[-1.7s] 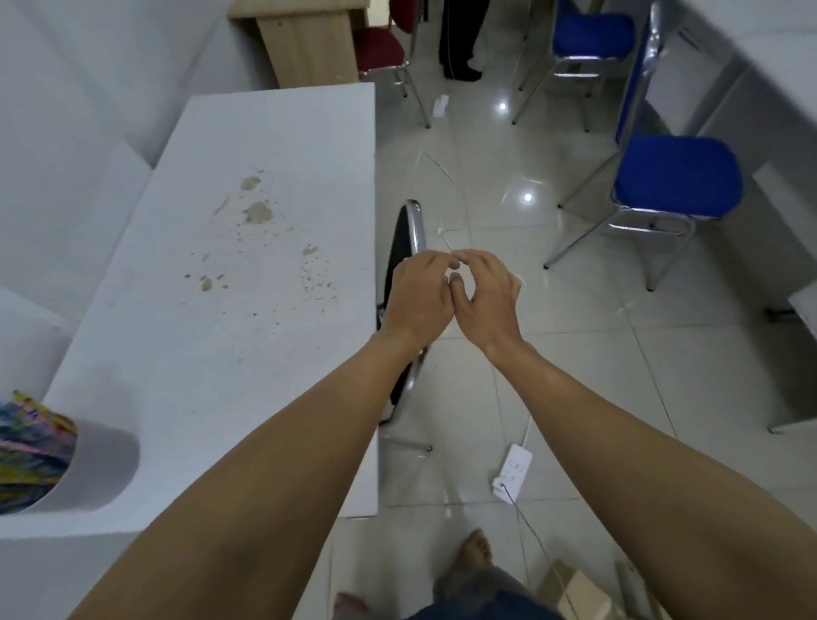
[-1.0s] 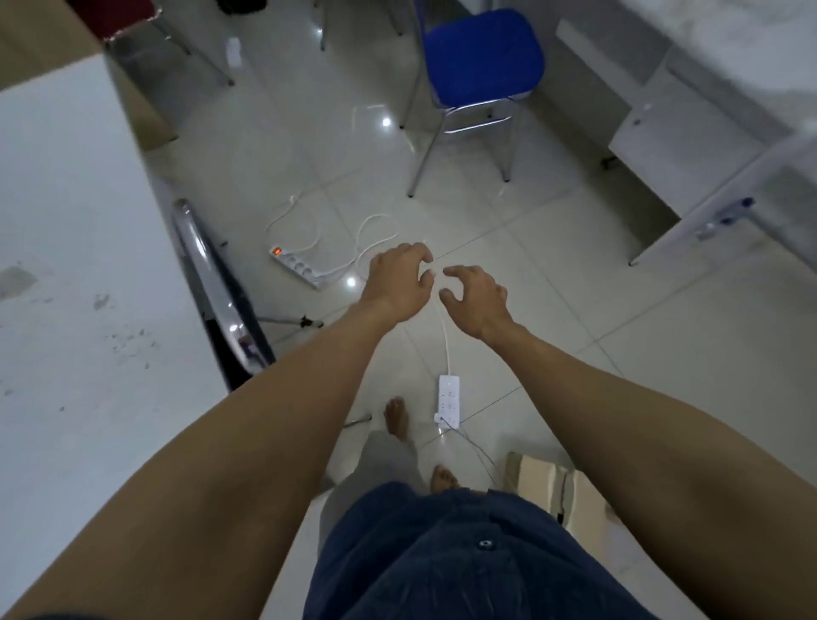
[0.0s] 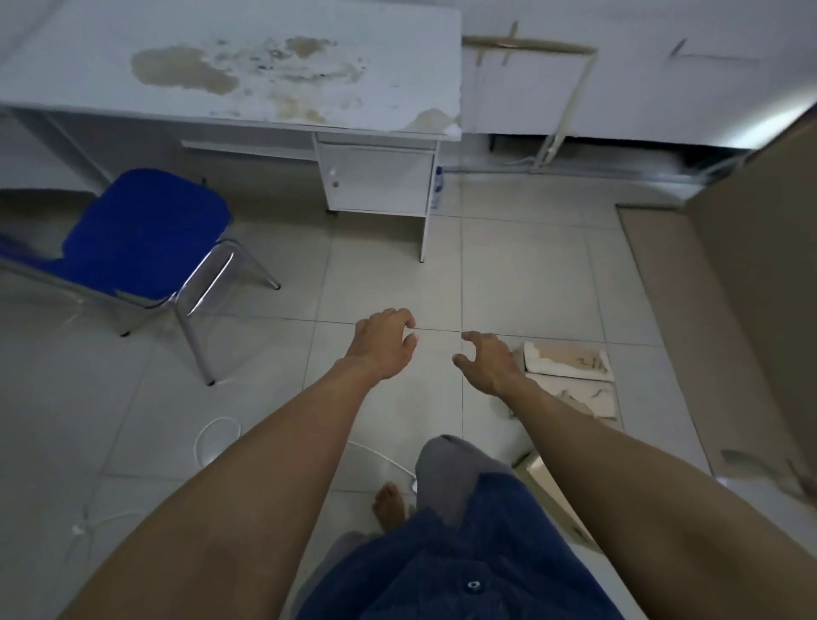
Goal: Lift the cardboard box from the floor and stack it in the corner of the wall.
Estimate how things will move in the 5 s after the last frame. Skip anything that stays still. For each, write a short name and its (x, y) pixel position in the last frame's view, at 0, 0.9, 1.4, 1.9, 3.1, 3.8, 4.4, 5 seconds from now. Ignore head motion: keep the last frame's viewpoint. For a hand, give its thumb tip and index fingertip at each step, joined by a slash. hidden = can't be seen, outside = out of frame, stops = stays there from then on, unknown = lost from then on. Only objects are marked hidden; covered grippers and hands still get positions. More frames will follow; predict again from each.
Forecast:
plain cardboard box with torn corrugated seam: (551, 496) (551, 496) (551, 496) (551, 496) (566, 479) (650, 475) outside outside
left hand: (413, 332)/(410, 325) (597, 281)/(593, 279) (635, 329)/(627, 329) (621, 385)/(613, 385) (567, 452)/(560, 430) (659, 439)/(666, 410) outside outside
right hand: (455, 354)/(465, 335) (622, 331)/(632, 328) (653, 357)/(664, 363) (642, 405)/(653, 413) (600, 491)/(630, 507) (675, 502)/(707, 529) outside outside

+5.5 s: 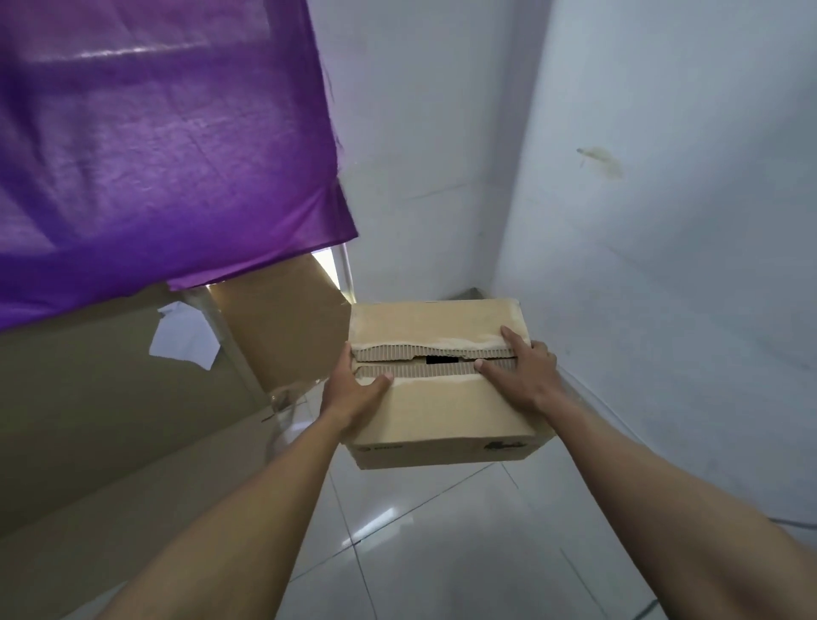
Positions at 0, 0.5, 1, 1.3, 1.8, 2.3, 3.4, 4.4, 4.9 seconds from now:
plain cardboard box with torn corrugated seam: (443, 375) (477, 329) (497, 307) (504, 304) (496, 334) (487, 358) (480, 321) stops
left hand: (391, 371)/(353, 339) (441, 305)/(421, 284) (470, 277)/(455, 260) (481, 278)/(469, 263) (480, 313)/(472, 298) (476, 338)/(473, 326) (477, 348)/(482, 335) (480, 333)/(479, 327) (480, 316)/(477, 309)
right hand: (476, 361)/(502, 328) (504, 315)/(534, 304) (518, 298)/(547, 295) (523, 295)/(548, 293) (511, 331)/(531, 330) (495, 364)/(515, 360) (488, 335)/(494, 333) (488, 341)/(493, 338) (489, 321)/(492, 315)

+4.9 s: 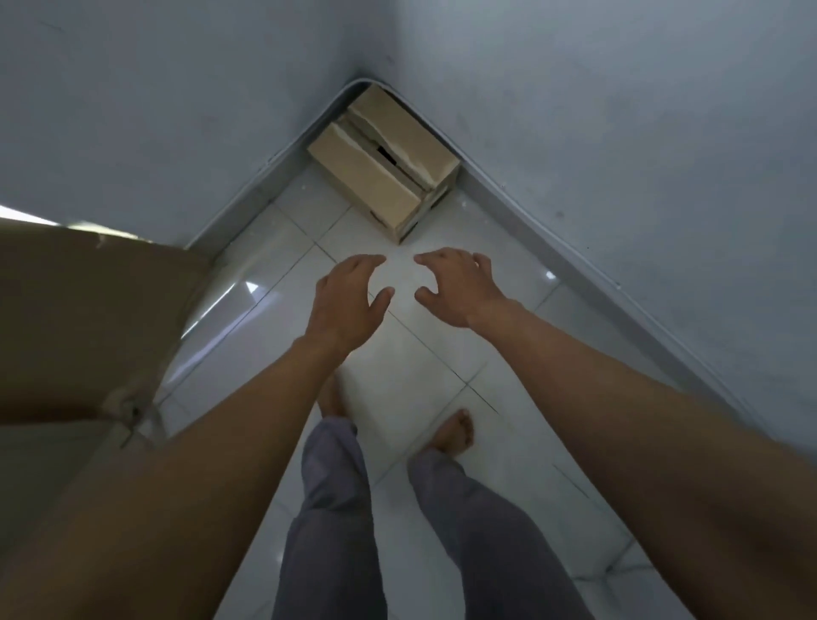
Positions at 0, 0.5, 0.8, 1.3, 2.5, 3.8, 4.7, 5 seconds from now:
left hand: (391, 286)/(380, 256) (361, 430)/(340, 382) outside outside outside outside outside outside
right hand: (417, 286)/(416, 251) (399, 390)/(392, 325) (313, 616)/(303, 518) outside outside outside outside outside

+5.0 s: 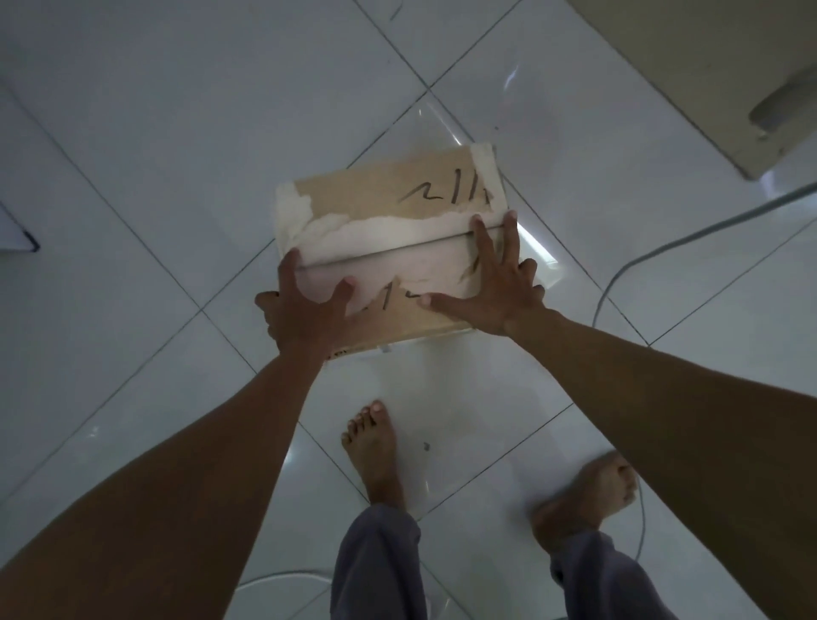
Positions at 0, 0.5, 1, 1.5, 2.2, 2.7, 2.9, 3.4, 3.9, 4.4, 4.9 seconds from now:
cardboard box with marker writing and peeled top: (393, 252) (466, 223) hidden hidden hidden hidden hidden hidden hidden hidden outside
left hand: (351, 276)/(296, 252) (388, 224)/(322, 192) unknown
right hand: (422, 305)/(478, 215) (499, 257)/(579, 160) unknown

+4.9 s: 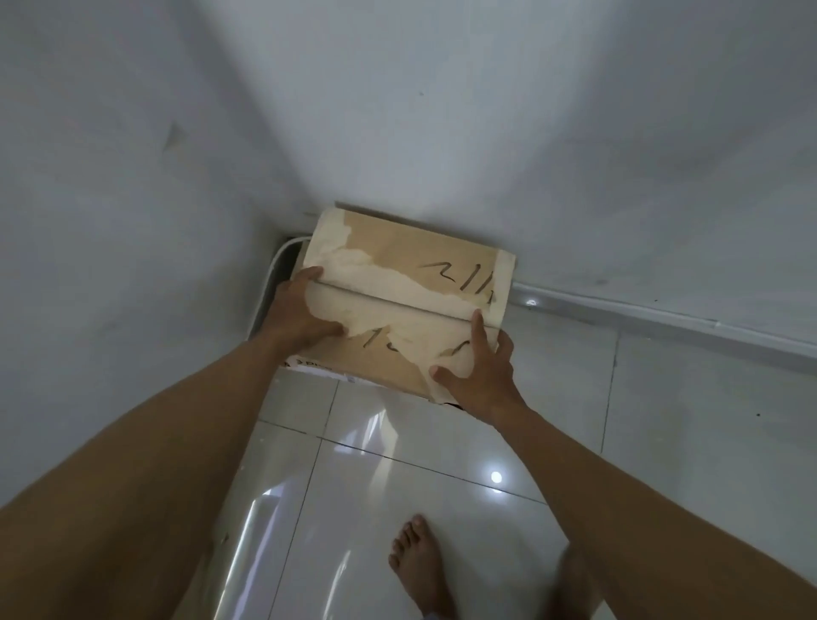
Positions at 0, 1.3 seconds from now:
cardboard box with marker writing and peeled top: (401, 304) (340, 297)
left hand: (346, 327)/(319, 266) (381, 378)/(365, 349)
right hand: (432, 366)/(479, 309) (420, 386)/(425, 349)

